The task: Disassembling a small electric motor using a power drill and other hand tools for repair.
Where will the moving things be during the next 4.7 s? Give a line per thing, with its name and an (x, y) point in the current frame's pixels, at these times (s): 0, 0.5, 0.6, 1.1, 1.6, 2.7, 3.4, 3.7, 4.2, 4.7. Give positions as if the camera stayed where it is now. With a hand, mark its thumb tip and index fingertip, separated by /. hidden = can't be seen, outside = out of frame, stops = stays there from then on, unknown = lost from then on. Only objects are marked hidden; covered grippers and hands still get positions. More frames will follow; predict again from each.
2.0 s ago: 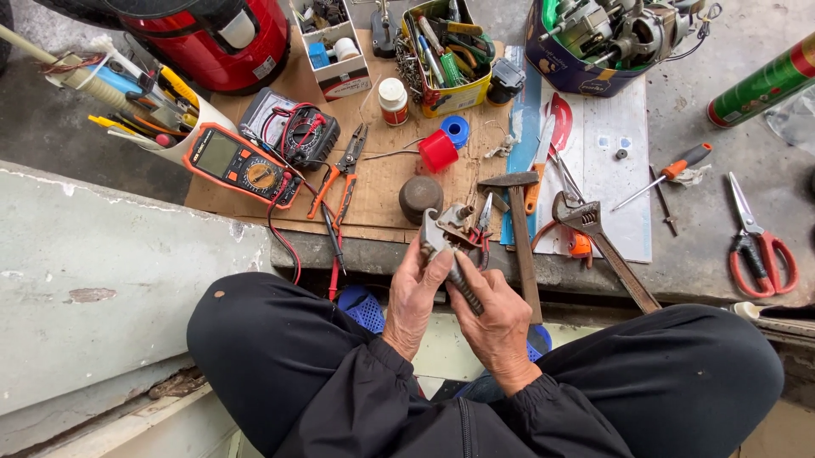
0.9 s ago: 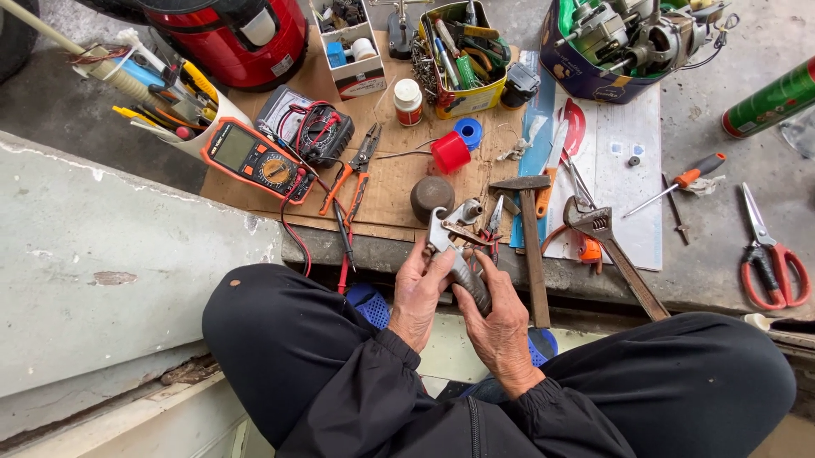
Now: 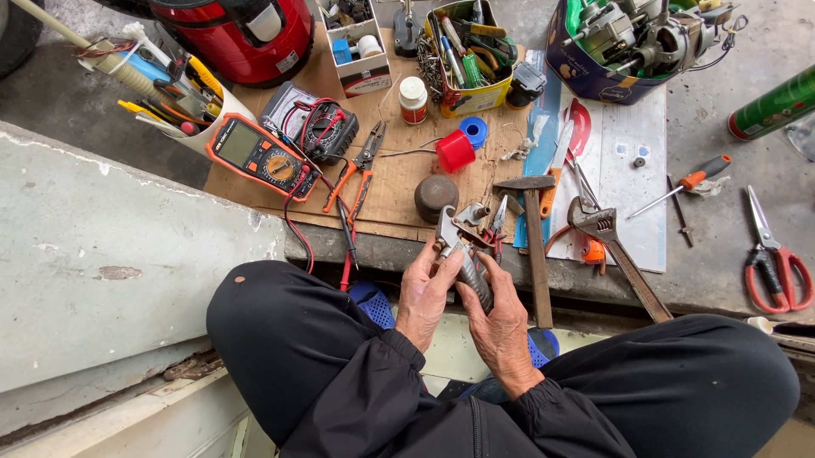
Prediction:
silver metal spray gun: (461, 249) (441, 241) (436, 241) (433, 243) (432, 241) (451, 247) (491, 246) (494, 248) (468, 229) (464, 227)
adjustable wrench: (621, 258) (621, 258) (621, 258) (621, 258) (621, 258) (621, 258) (621, 258) (621, 258) (617, 247) (622, 237)
left hand: (459, 258)/(461, 234) (435, 244)/(429, 225) (423, 241)/(419, 227) (411, 240)/(411, 227) (409, 240)/(407, 225) (417, 231)/(438, 230) (434, 222)/(489, 235) (472, 257)/(482, 251) (451, 232)/(461, 222) (443, 234)/(452, 226)
right hand: (460, 291)/(479, 255) (462, 283)/(488, 249) (493, 272)/(495, 252) (518, 270)/(483, 281) (499, 278)/(474, 278) (502, 282)/(496, 271) (588, 282)/(578, 257) (575, 278)/(569, 235) (606, 261)/(632, 224) (618, 248)/(627, 213)

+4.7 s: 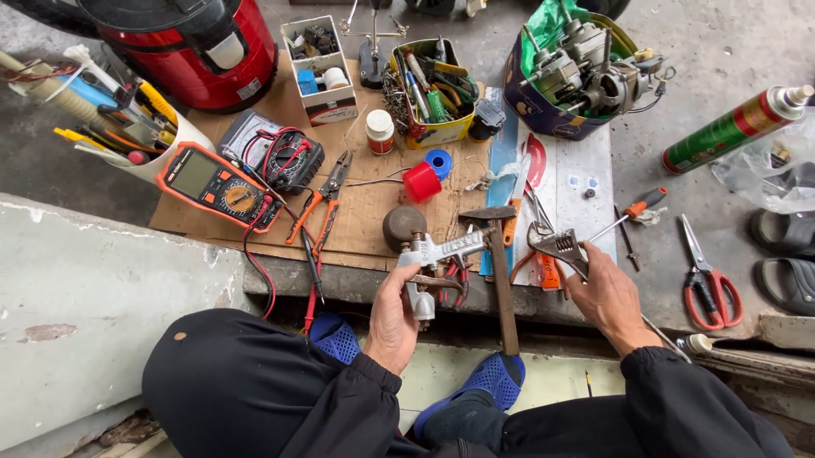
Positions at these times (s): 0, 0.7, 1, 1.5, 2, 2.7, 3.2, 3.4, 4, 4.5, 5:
silver metal spray gun: (433, 258) (392, 262) (360, 270) (370, 273) (373, 277) (375, 284) (379, 286) (379, 284) (387, 286) stops
adjustable wrench: (582, 268) (523, 294) (518, 304) (502, 319) (480, 308) (461, 299) (464, 298) (458, 296) (464, 299) (466, 297) (477, 299)
left hand: (412, 266)/(421, 258) (378, 274)/(386, 255) (342, 284)/(347, 271) (358, 286)/(356, 279) (363, 288)/(371, 276) (358, 284)/(378, 270) (364, 288)/(381, 272) (366, 287)/(381, 269) (375, 291)/(391, 274) (355, 288)/(386, 288) (346, 285)/(386, 295)
right hand: (575, 275)/(581, 242) (485, 270)/(477, 296) (473, 277)/(470, 286) (456, 298)/(454, 282) (452, 300)/(453, 268) (445, 292)/(445, 273) (443, 291)/(449, 280) (445, 296)/(445, 272) (438, 293)/(453, 274) (445, 290)/(460, 286) (450, 287)/(465, 280)

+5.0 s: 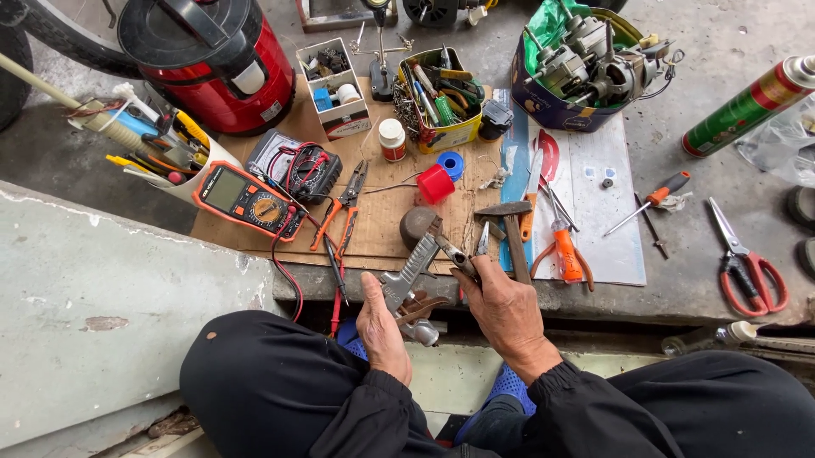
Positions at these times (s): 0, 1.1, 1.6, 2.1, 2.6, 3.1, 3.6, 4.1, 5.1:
silver metal spray gun: (402, 281) (420, 273) (432, 269) (426, 272) (423, 276) (421, 277) (424, 277) (425, 276) (471, 250)
adjustable wrench: (471, 274) (489, 275) (497, 267) (494, 267) (498, 272) (497, 269) (497, 271) (497, 269) (548, 242)
left hand: (362, 281)/(401, 289) (379, 263)/(422, 280) (422, 264)/(428, 274) (408, 260)/(427, 276) (375, 265)/(418, 270) (375, 266)/(419, 273) (381, 264)/(421, 267) (382, 262)/(422, 267) (445, 233)/(455, 236)
right hand: (461, 277)/(474, 269) (475, 276)/(490, 261) (479, 272)/(498, 277) (477, 272)/(496, 279) (478, 271)/(498, 277) (475, 269)/(496, 274) (474, 269)/(493, 272) (474, 269)/(492, 273) (549, 260)/(548, 239)

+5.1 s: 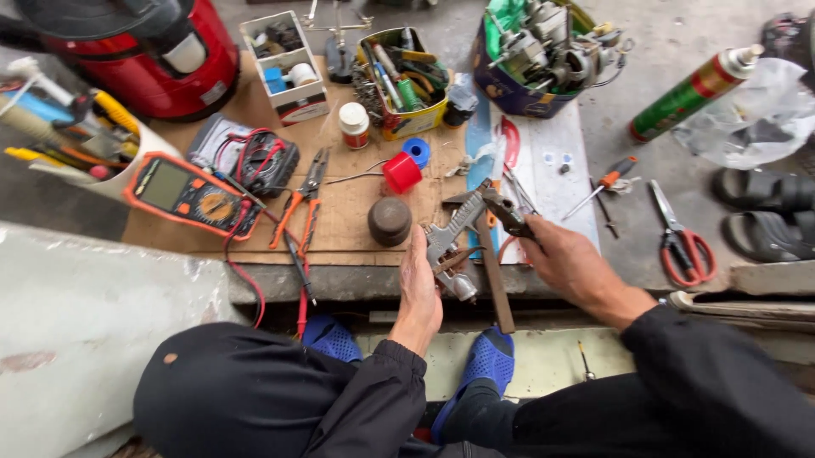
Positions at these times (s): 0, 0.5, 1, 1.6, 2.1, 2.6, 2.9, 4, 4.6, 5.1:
silver metal spray gun: (446, 238) (567, 249) (602, 267) (610, 286) (603, 287) (603, 288) (605, 289) (621, 278) (633, 277) (561, 224)
adjustable wrench: (521, 228) (644, 281) (648, 320) (634, 332) (632, 333) (627, 333) (619, 334) (629, 347) (665, 392) (667, 333)
left hand: (420, 221)/(428, 223) (549, 229)/(549, 235) (594, 259)/(592, 240) (619, 265)/(625, 239) (619, 262)/(625, 233) (618, 261)/(627, 231) (622, 260)/(631, 234) (566, 335)/(625, 296) (623, 305)/(643, 299) (571, 266)/(609, 241)
right hand: (523, 245)/(521, 224) (635, 294)/(634, 274) (644, 325)/(642, 309) (628, 338)/(628, 328) (626, 337)/(635, 326) (623, 334)/(619, 333) (615, 335)/(620, 335) (622, 352)/(624, 337) (652, 360)/(633, 358) (645, 305)/(609, 280)

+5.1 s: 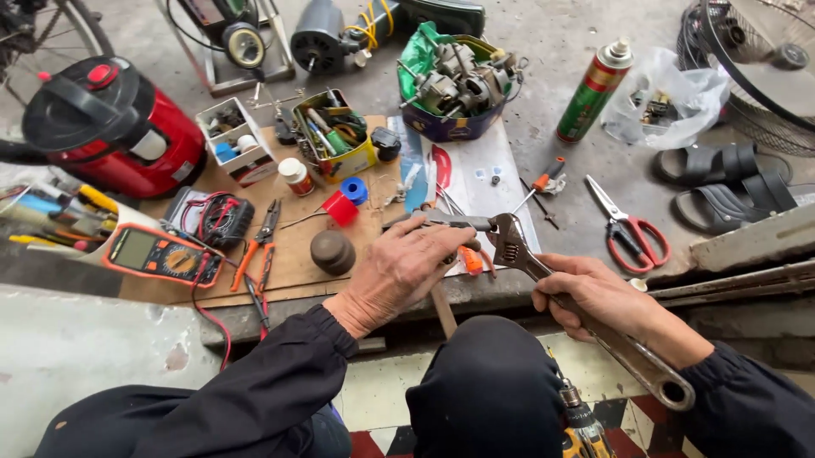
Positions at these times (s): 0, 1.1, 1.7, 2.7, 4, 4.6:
silver metal spray gun: (442, 223) (411, 246) stops
adjustable wrench: (573, 305) (474, 284) (476, 286) (483, 290) (477, 291) (476, 285)
left hand: (457, 256)/(475, 228) (406, 297)/(396, 277) (410, 296)/(377, 270) (408, 294)/(380, 270) (408, 295)/(379, 270) (397, 268)/(390, 270)
right hand: (544, 282)/(522, 267) (478, 305)/(472, 275) (472, 296)/(477, 283) (490, 293)/(485, 297) (479, 288)/(474, 303) (468, 302)/(470, 295)

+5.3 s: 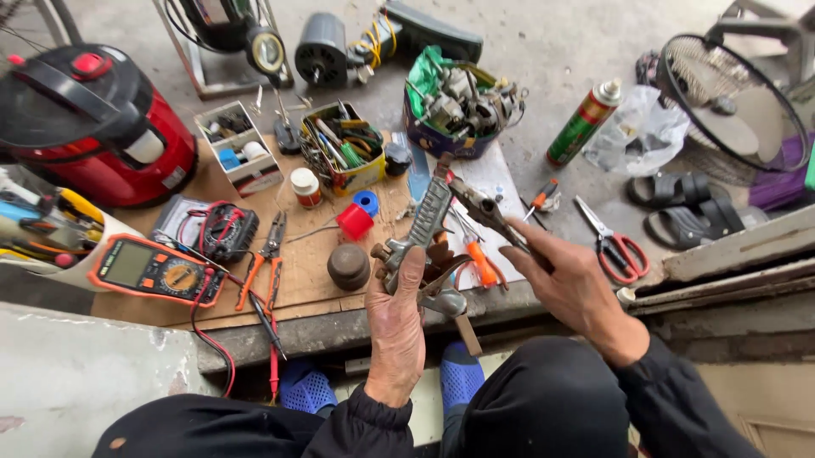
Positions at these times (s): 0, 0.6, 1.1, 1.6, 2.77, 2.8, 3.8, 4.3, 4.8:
silver metal spray gun: (419, 242) (297, 318) (323, 310) (325, 314) (325, 316) (325, 315) (324, 317) (337, 317) (376, 302)
adjustable wrench: (507, 230) (378, 299) (388, 301) (384, 306) (386, 308) (386, 307) (384, 309) (374, 325) (380, 335)
left hand: (415, 260)/(414, 253) (283, 329)/(307, 319) (305, 305)/(329, 316) (303, 300)/(329, 317) (299, 303)/(331, 320) (299, 303)/(331, 320) (291, 305)/(330, 321) (328, 287)/(338, 299) (355, 271)/(348, 276)
right hand: (510, 258)/(511, 222) (368, 313)/(372, 298) (385, 314)/(390, 309) (379, 312)/(383, 309) (375, 311)/(378, 307) (375, 311)/(378, 307) (373, 313)/(374, 307) (355, 339)/(365, 333) (362, 348)/(368, 345)

